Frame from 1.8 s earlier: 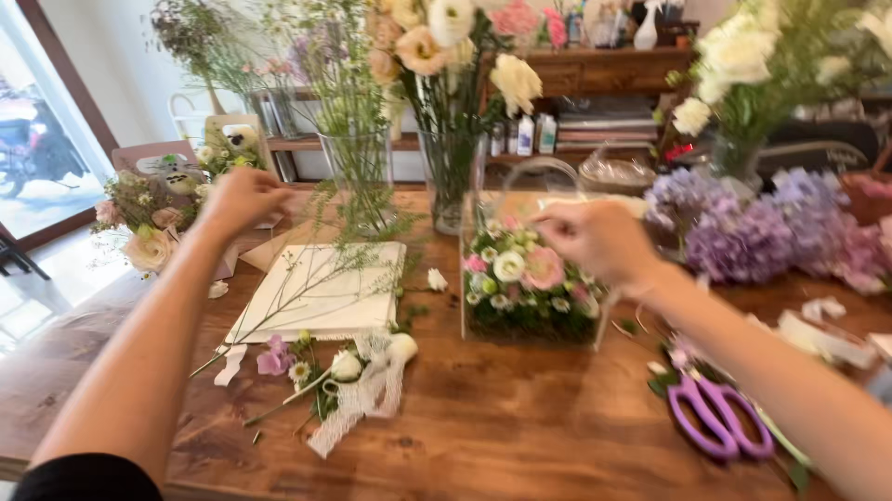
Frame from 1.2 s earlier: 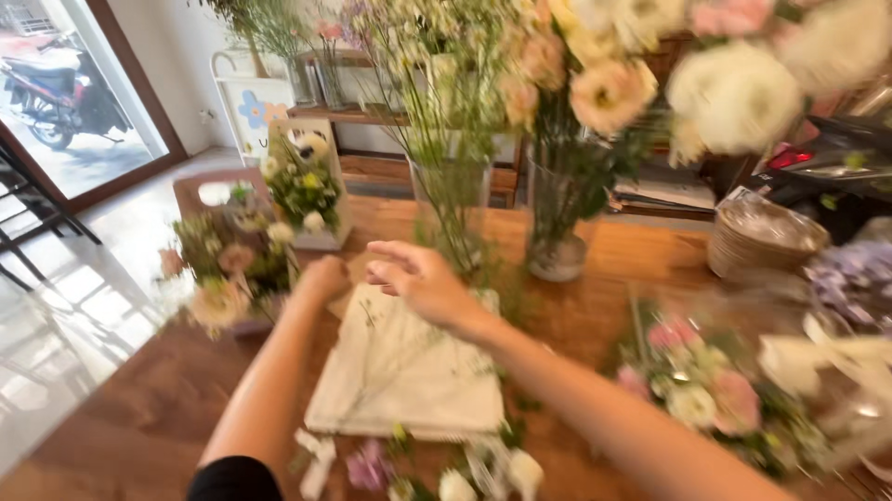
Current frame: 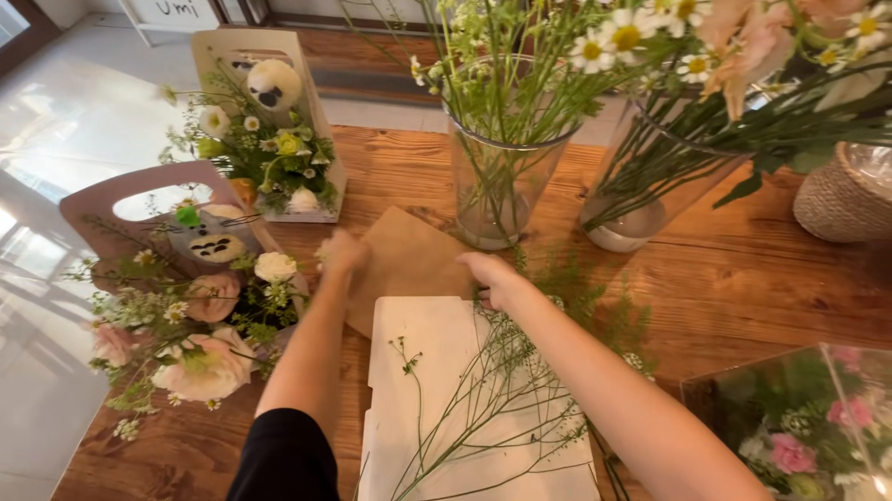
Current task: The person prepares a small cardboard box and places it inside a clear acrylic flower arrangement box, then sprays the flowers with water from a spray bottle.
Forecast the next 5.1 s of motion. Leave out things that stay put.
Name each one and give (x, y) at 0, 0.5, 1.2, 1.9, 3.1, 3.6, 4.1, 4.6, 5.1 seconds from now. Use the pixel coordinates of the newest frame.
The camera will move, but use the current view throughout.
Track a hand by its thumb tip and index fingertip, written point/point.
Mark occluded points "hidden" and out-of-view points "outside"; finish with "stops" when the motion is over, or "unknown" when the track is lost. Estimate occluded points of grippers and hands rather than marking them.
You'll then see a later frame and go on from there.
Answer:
brown square cardboard sheet: (407, 270) (408, 261) (216, 365) outside (71, 108) (21, 63) outside (37, 87) (47, 72)
left hand: (363, 244)/(341, 241) (387, 228)/(354, 226) (110, 218)/(46, 253) outside outside outside outside outside outside/(14, 59)
right hand: (456, 257)/(484, 263) (450, 298)/(475, 281) outside/(427, 470) (163, 120)/(253, 164) outside outside outside outside outside

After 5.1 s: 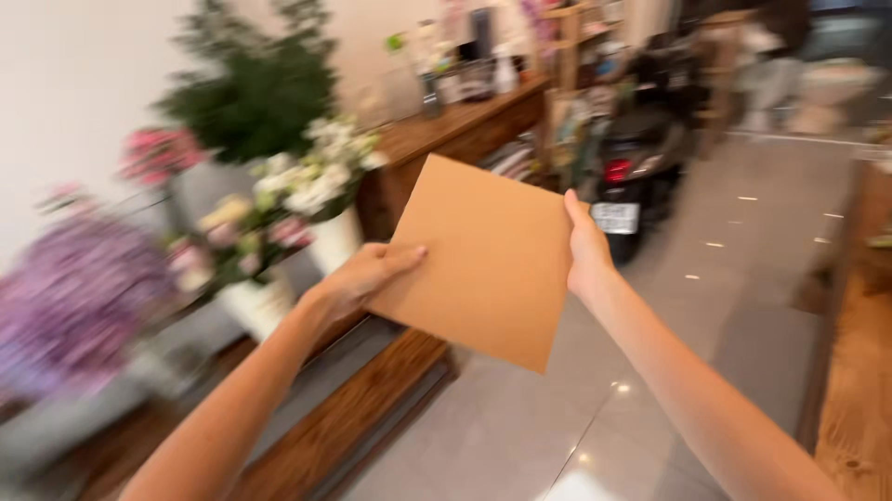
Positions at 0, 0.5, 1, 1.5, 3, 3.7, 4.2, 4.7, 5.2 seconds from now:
brown square cardboard sheet: (478, 260) (463, 215) (378, 262) (466, 296) (512, 289) (472, 275) (597, 334) (647, 253) (631, 163)
white plastic spray bottle: (505, 72) (505, 72) (505, 72) (505, 72) (712, 275) (623, 275) (699, 356) (735, 376) (727, 393)
left hand: (433, 250)/(428, 265) (421, 196)/(411, 223) (375, 235)/(356, 239) (470, 267)/(444, 262) (525, 257)/(501, 253) (488, 245)/(447, 227) (622, 288)/(595, 270) (666, 192)/(634, 169) (633, 120)/(636, 112)
right hand: (561, 187)/(552, 208) (604, 222)/(593, 222) (607, 242)/(596, 239) (608, 230)/(623, 233) (722, 199)/(755, 199) (644, 156)/(654, 155) (755, 228)/(749, 228) (872, 265)/(858, 237) (852, 274)/(863, 254)

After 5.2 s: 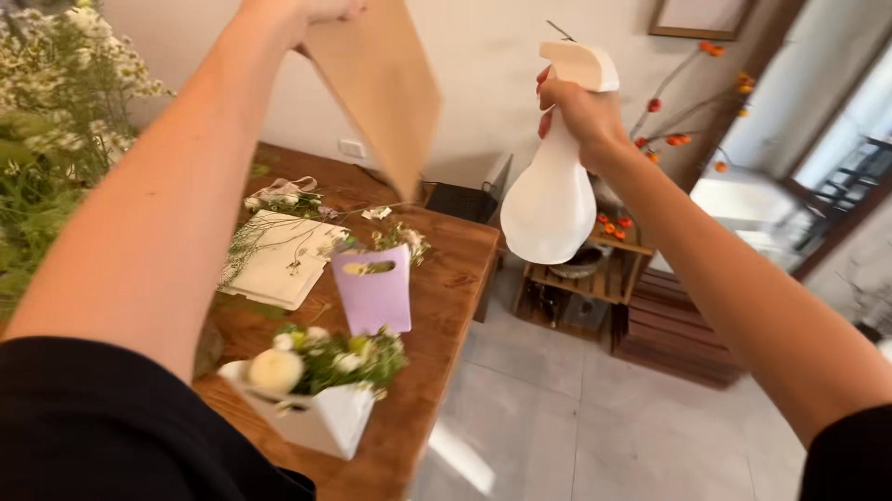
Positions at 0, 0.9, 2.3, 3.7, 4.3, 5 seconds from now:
brown square cardboard sheet: (376, 81) (377, 174) (397, 250) (557, 268) (555, 247) (572, 278)
white plastic spray bottle: (555, 181) (577, 221) (658, 265) (629, 257) (636, 242) (610, 242)
left hand: (361, 39)/(357, 32) (363, 136)/(327, 126) (381, 210)/(352, 227) (553, 240)/(539, 268) (553, 233)/(548, 257) (576, 265)/(565, 292)
right hand: (549, 101)/(548, 87) (566, 143)/(568, 125) (657, 208)/(662, 190) (613, 230)/(610, 222) (616, 218)/(609, 212) (602, 214)/(592, 212)

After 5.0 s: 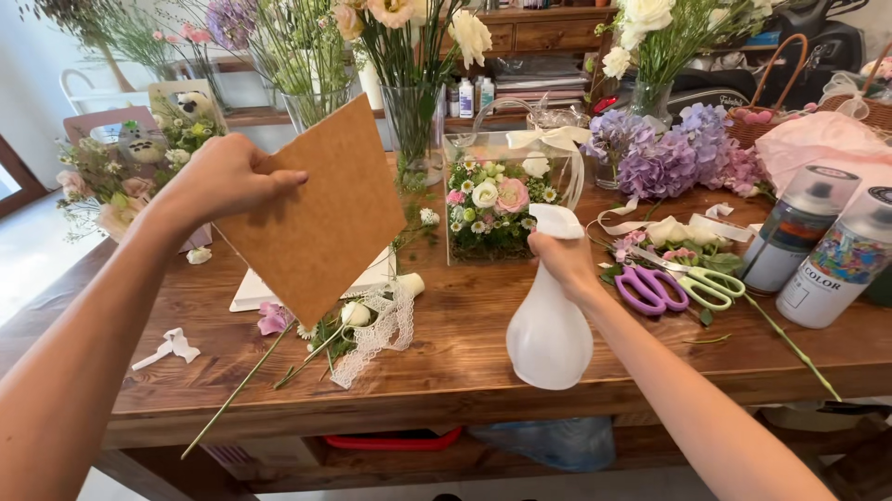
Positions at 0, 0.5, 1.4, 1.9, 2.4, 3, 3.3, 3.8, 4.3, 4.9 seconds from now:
brown square cardboard sheet: (315, 212) (317, 219) (314, 214) (301, 218) (317, 220) (318, 220) (316, 222) (320, 227) (318, 231) (319, 236)
white plastic spray bottle: (551, 316) (547, 318) (542, 323) (521, 299) (563, 298) (561, 290) (548, 282) (549, 290) (546, 294) (547, 322)
left hand: (297, 180)/(271, 199) (297, 183)/(275, 199) (291, 173)/(270, 189) (295, 176)/(219, 184) (313, 178)/(237, 175) (316, 176)/(245, 182) (314, 176)/(242, 183) (318, 183)/(250, 197) (317, 184)/(247, 197) (319, 189)/(251, 205)
right hand: (536, 249)/(529, 239) (531, 252)/(525, 242) (525, 253)/(518, 246) (515, 235)/(512, 224) (566, 231)/(569, 222) (572, 227)/(576, 223) (571, 222)/(575, 217) (568, 229)/(570, 225) (569, 233)/(579, 224) (553, 258)/(557, 244)

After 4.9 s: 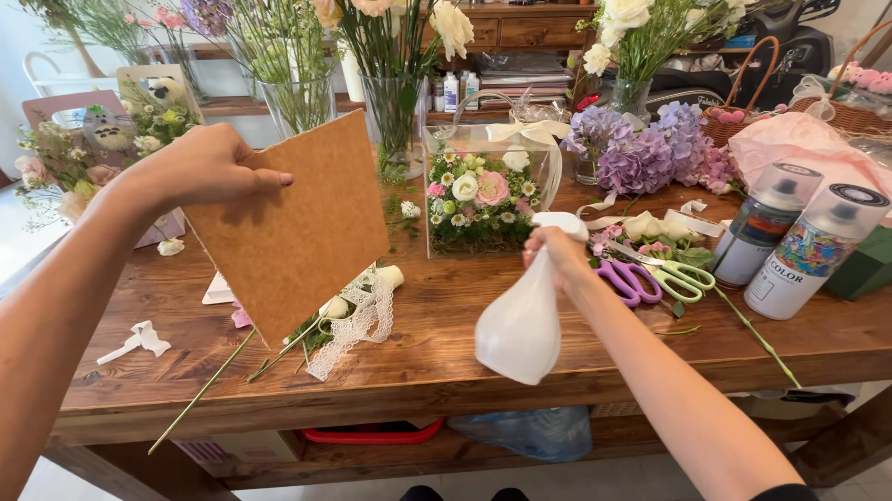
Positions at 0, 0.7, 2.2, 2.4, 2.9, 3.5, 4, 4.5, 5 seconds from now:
brown square cardboard sheet: (290, 227) (285, 236) (298, 230) (295, 232) (302, 229) (479, 224) (603, 233) (567, 241) (526, 289)
white plastic spray bottle: (523, 315) (527, 316) (526, 300) (528, 294) (561, 303) (758, 305) (886, 301) (847, 283) (847, 283)
left hand: (290, 178)/(217, 193) (284, 187)/(207, 183) (281, 179)/(260, 188) (280, 184)/(259, 191) (289, 182)/(265, 189) (488, 175)/(435, 169) (607, 190)/(573, 194) (560, 202)/(531, 211) (499, 259)/(481, 276)
right hand: (530, 251)/(534, 237) (508, 239)/(511, 229) (520, 230)/(524, 216) (526, 230)/(527, 221) (534, 231)/(537, 217) (778, 224)/(789, 217) outside outside (596, 263)/(630, 280)

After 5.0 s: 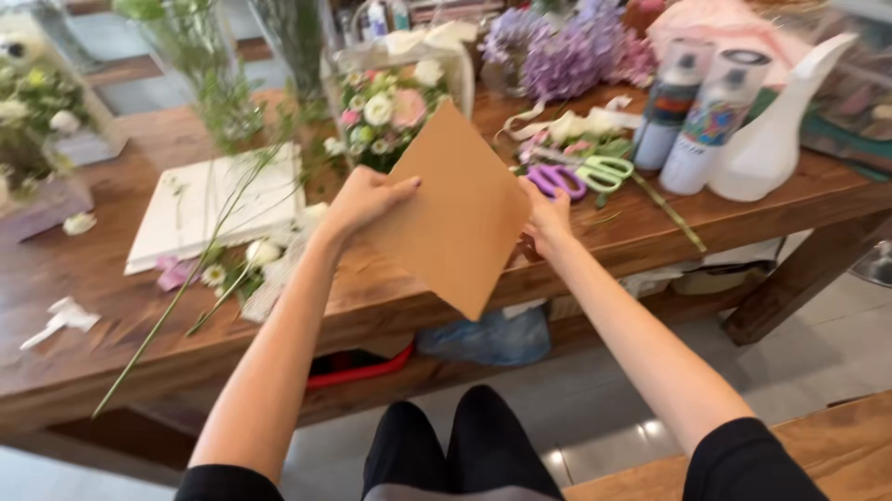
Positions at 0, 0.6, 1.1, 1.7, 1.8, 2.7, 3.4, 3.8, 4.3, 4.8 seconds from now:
brown square cardboard sheet: (450, 209) (441, 224) (444, 225) (424, 217) (422, 210) (411, 317) (417, 285) (424, 297) (430, 306) (426, 310)
left hand: (412, 181)/(399, 201) (337, 237)/(351, 228) (346, 238)/(355, 235) (326, 81)/(339, 102) (333, 68)/(335, 108) (362, 184)/(369, 203) (365, 194)/(371, 221) (379, 205)/(381, 230) (387, 212)/(390, 238) (386, 212)/(390, 238)
right hand: (516, 172)/(556, 186) (513, 196)/(513, 193) (509, 199)/(513, 195) (458, 271)/(443, 275) (434, 279)/(427, 287) (408, 230)/(391, 196) (426, 209)/(419, 194) (416, 201)/(408, 196) (418, 215)/(421, 216) (430, 217)/(435, 217)

